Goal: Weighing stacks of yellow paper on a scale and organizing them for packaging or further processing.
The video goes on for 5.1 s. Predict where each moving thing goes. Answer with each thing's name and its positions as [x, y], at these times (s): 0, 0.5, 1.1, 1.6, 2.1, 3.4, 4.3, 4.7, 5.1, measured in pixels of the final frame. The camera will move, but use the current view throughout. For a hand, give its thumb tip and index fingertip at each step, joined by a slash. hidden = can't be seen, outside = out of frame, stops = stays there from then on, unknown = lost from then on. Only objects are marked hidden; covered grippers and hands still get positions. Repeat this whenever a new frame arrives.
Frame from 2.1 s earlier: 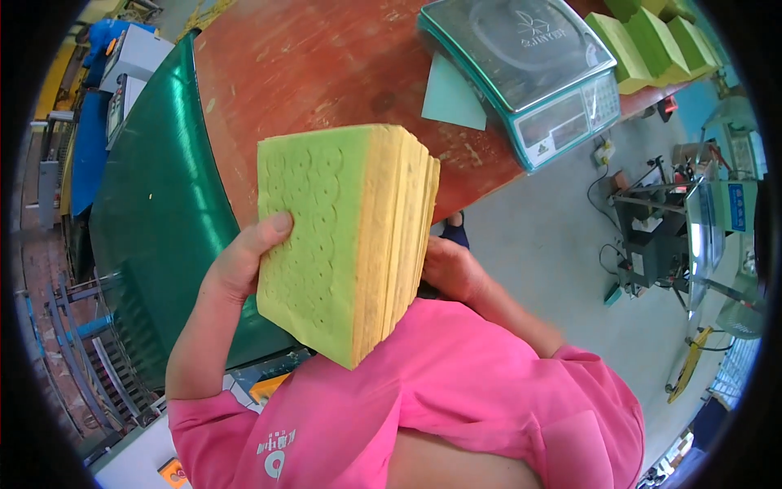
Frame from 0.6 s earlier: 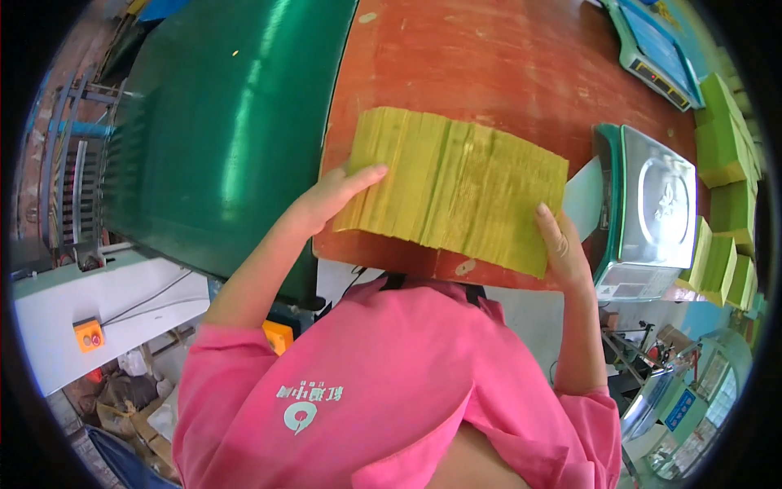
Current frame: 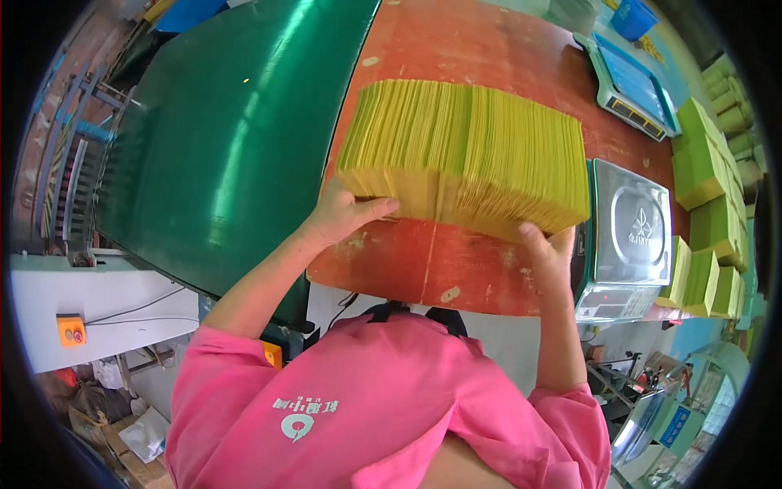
tall stack of yellow paper: [462, 156] [447, 165] [450, 165] [440, 166] [575, 142] [690, 267] [706, 251] stops
left hand: [396, 205]/[393, 170] [384, 208]/[384, 185] [396, 208]/[399, 197] [387, 211]/[384, 195] [710, 103]/[640, 52] [743, 239]/[738, 203] [722, 296]/[731, 268] [718, 313]/[728, 301] [723, 261]/[748, 230]
right hand: [519, 227]/[534, 192] [502, 227]/[517, 202] [489, 225]/[503, 201] [479, 229]/[503, 194] [605, 234]/[573, 199] [644, 319]/[640, 308] [641, 335]/[637, 327] [650, 338]/[645, 332] [653, 334]/[649, 327]

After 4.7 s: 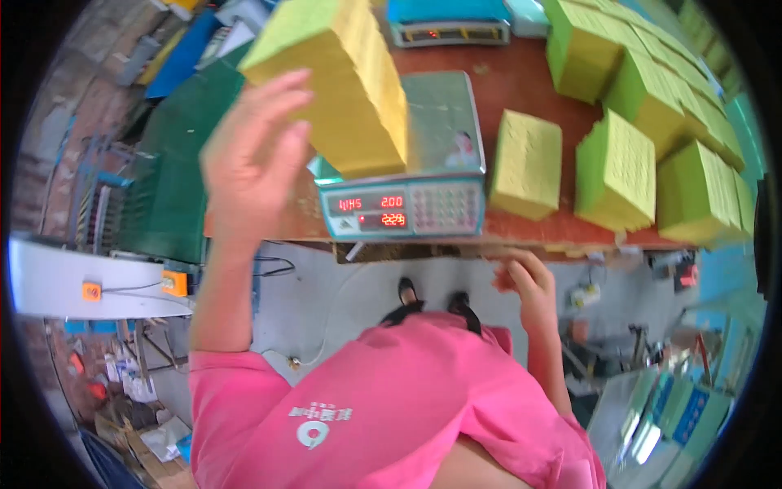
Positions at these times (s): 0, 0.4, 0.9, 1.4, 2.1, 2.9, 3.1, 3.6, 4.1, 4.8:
tall stack of yellow paper: [340, 86] [340, 86] [351, 73] [353, 72] [346, 116] stops
small stack of yellow paper: hidden hidden hidden hidden [317, 16] [267, 276] [288, 296] [299, 283] [293, 246] [278, 190]
left hand: [294, 122]/[303, 95] [299, 72]/[296, 13] [312, 80]/[315, 11] [306, 70]/[321, 16] [286, 49]/[292, 1] [202, 285]/[241, 265] [239, 303]/[265, 292] [268, 290]/[285, 278] [256, 261]/[280, 237] [250, 174]/[241, 169]
right hand: [514, 265]/[504, 256] [521, 259]/[510, 250] [482, 256]/[472, 247] [477, 250]/[467, 242] outside/[345, 16] [280, 275]/[284, 235] [302, 296]/[304, 261] [314, 288]/[318, 247] [305, 255]/[300, 229] [342, 244]/[337, 238]

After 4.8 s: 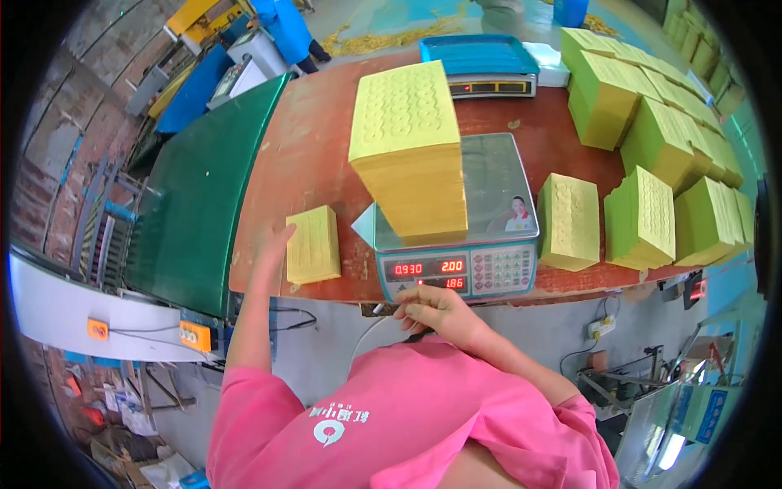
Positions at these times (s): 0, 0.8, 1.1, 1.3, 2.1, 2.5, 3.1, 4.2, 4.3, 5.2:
tall stack of yellow paper: [409, 149] [417, 151] [417, 153] [418, 152] [417, 151] [419, 154] [425, 161] stops
small stack of yellow paper: [313, 244] [318, 243] [318, 243] [318, 243] [318, 243] [318, 243] [318, 243] [319, 244] [321, 243] [308, 280]
thin bunch of yellow paper sheets: hidden hidden hidden hidden hidden [411, 74] [364, 341] [317, 238] [319, 239] hidden
left hand: [287, 228]/[275, 221] [402, 153]/[410, 106] [405, 150]/[408, 106] [404, 147]/[407, 105] [394, 131]/[397, 107] [371, 104]/[382, 87] [382, 389]/[376, 376] [298, 239]/[301, 244] [301, 240]/[303, 244] [292, 292]/[306, 288]

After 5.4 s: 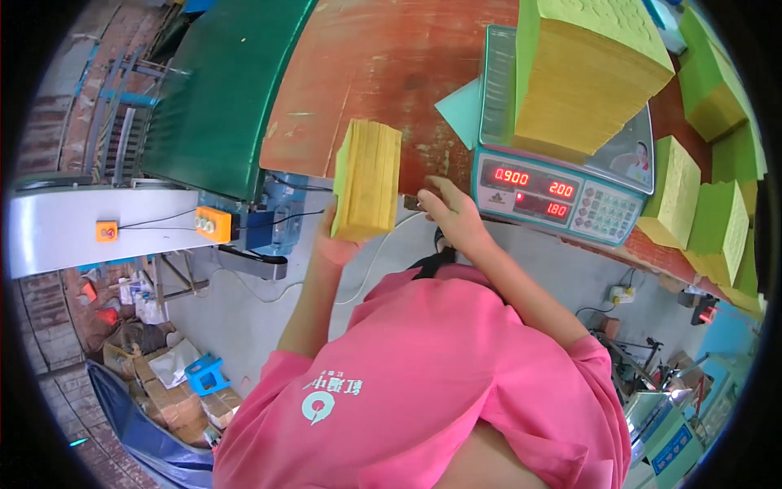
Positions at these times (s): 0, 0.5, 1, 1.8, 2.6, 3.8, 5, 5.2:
tall stack of yellow paper: [586, 73] [586, 73] [586, 73] [586, 73] [586, 73] [586, 73] [540, 40] [544, 76]
small stack of yellow paper: [367, 178] [375, 162] [394, 98] outside outside hidden hidden outside
left hand: [332, 198]/[355, 187] [347, 192]/[338, 163] [355, 135]/[346, 97] outside outside outside outside outside/[496, 11]
right hand: [422, 193]/[428, 181] [422, 198]/[415, 148] [397, 145]/[403, 119] [415, 146]/[415, 125] [412, 140]/[412, 122] [421, 242]/[413, 227] [588, 45]/[574, 42] [601, 88]/[586, 89]

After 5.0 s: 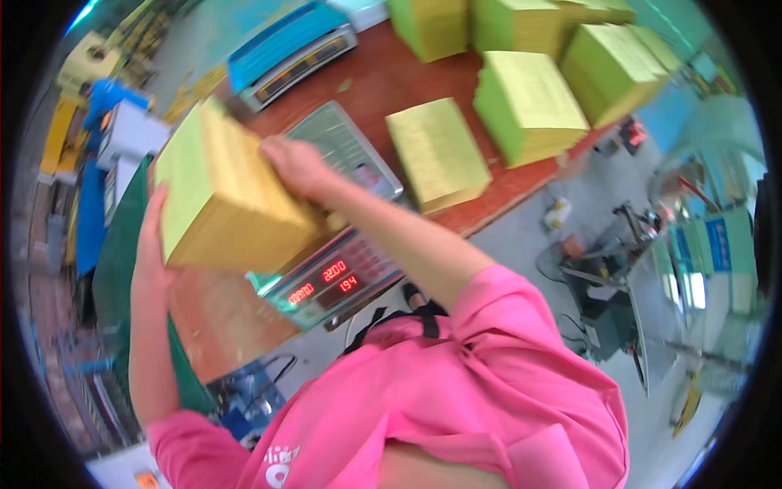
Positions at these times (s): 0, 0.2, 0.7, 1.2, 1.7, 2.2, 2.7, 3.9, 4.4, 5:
tall stack of yellow paper: [232, 196] [244, 225] [255, 238] [251, 241] [233, 264] [247, 252] [277, 224] [567, 76] [579, 82] [579, 82]
uneven medium stack of yellow paper: [529, 106] [529, 106] [529, 106] [502, 101] [477, 102] [477, 102] [477, 102] [477, 102] [477, 102] [483, 128]
left hand: [164, 187]/[191, 180] [166, 221]/[194, 213] [174, 226]/[206, 221] [173, 226]/[207, 222] [166, 239]/[193, 233] [170, 237]/[195, 232] [202, 225]/[229, 219] [567, 67]/[551, 82] [438, 53]/[390, 54] [494, 107]/[473, 111]
right hand: [267, 149]/[269, 149] [283, 183]/[289, 183] [561, 184]/[552, 170] [532, 101]/[511, 97] [544, 141]/[530, 134] [383, 288]/[369, 297] [367, 261]/[348, 250] [588, 133]/[576, 129] [552, 160]/[539, 149] [500, 101]/[486, 107]

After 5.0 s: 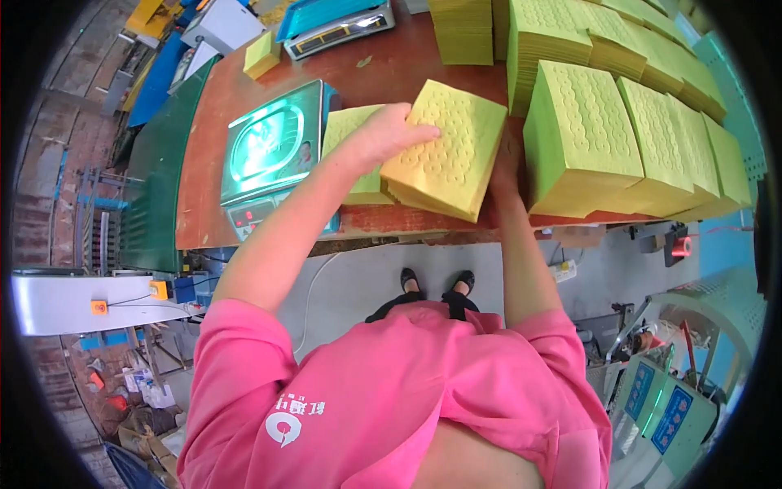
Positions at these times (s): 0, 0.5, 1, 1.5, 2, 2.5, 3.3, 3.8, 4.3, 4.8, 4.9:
uneven medium stack of yellow paper: [445, 149] [477, 198] [481, 196] [408, 232] [183, 194] [202, 195] [191, 192] [190, 190] [163, 192] [194, 192] [198, 189]
left hand: [438, 133]/[431, 129] [429, 216]/[433, 183] [453, 204]/[440, 159] [348, 237]/[371, 202] [183, 225]/[179, 211] [184, 210]/[198, 205] [203, 221]/[193, 204] [198, 214]/[195, 206] [162, 216]/[165, 206] [173, 208]/[187, 210] [177, 207]/[190, 208]
right hand: [496, 129]/[483, 130] [521, 239]/[524, 222] [527, 225]/[514, 207] [484, 265]/[474, 243] [181, 181]/[201, 172] [206, 172]/[224, 172] [195, 208]/[204, 174] [199, 208]/[206, 175] [172, 197]/[184, 181] [198, 189]/[217, 180] [201, 182]/[218, 173]

